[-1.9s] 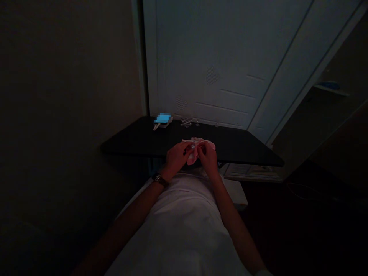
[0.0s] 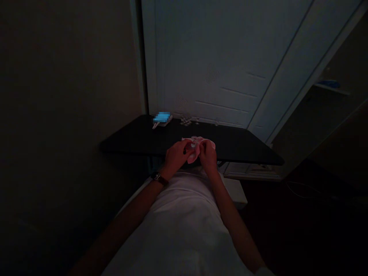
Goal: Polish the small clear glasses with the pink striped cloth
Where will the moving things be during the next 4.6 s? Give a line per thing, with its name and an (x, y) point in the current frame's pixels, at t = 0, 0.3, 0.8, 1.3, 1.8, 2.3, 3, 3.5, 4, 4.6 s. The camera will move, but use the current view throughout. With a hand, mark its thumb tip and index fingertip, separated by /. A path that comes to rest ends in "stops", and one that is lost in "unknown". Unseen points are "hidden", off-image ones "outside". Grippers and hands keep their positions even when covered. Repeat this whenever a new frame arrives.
pink striped cloth: (197, 148) (196, 148) (196, 147) (196, 148) (197, 148) (196, 148) (198, 141) (195, 135) (196, 134) (197, 132)
small clear glass: (193, 146) (193, 145) (192, 144) (191, 144) (193, 146) (193, 145) (193, 139) (192, 132) stops
left hand: (194, 150)/(193, 144) (193, 150)/(193, 144) (192, 150)/(191, 144) (192, 149)/(191, 144) (192, 151)/(193, 144) (194, 151)/(192, 144) (193, 144)/(191, 139) (196, 137)/(192, 134) (196, 132)/(195, 132) (194, 131)/(195, 129)
right hand: (202, 145)/(200, 146) (200, 146)/(198, 147) (199, 148)/(197, 149) (198, 148)/(197, 149) (201, 146)/(198, 146) (200, 147)/(198, 148) (199, 141)/(197, 142) (197, 135)/(196, 136) unknown

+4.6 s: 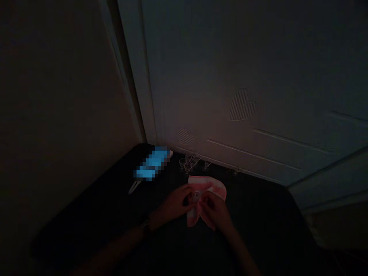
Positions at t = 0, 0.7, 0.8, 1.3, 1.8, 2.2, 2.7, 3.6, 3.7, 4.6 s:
pink striped cloth: (204, 197) (204, 197) (205, 196) (203, 195) (204, 193) (205, 187) (200, 186) (201, 215) (202, 217) (195, 214)
small clear glass: (195, 196) (195, 197) (197, 196) (194, 201) (197, 193) (201, 188) (196, 188) (191, 203) (192, 205) (193, 198)
left hand: (196, 203)/(199, 194) (195, 204)/(199, 196) (195, 203)/(199, 195) (196, 209)/(199, 198) (192, 197)/(192, 193) (192, 196)/(195, 198) (188, 190)/(187, 198) (194, 210)/(195, 199) (195, 214)/(196, 203) (188, 197)/(190, 198)
right hand: (202, 202)/(201, 201) (202, 204)/(200, 201) (202, 204)/(200, 202) (202, 204)/(200, 203) (205, 200)/(204, 198) (216, 190)/(215, 188) (208, 191)/(205, 195) (205, 195)/(201, 199) (206, 194)/(202, 201) (193, 210)/(194, 200)

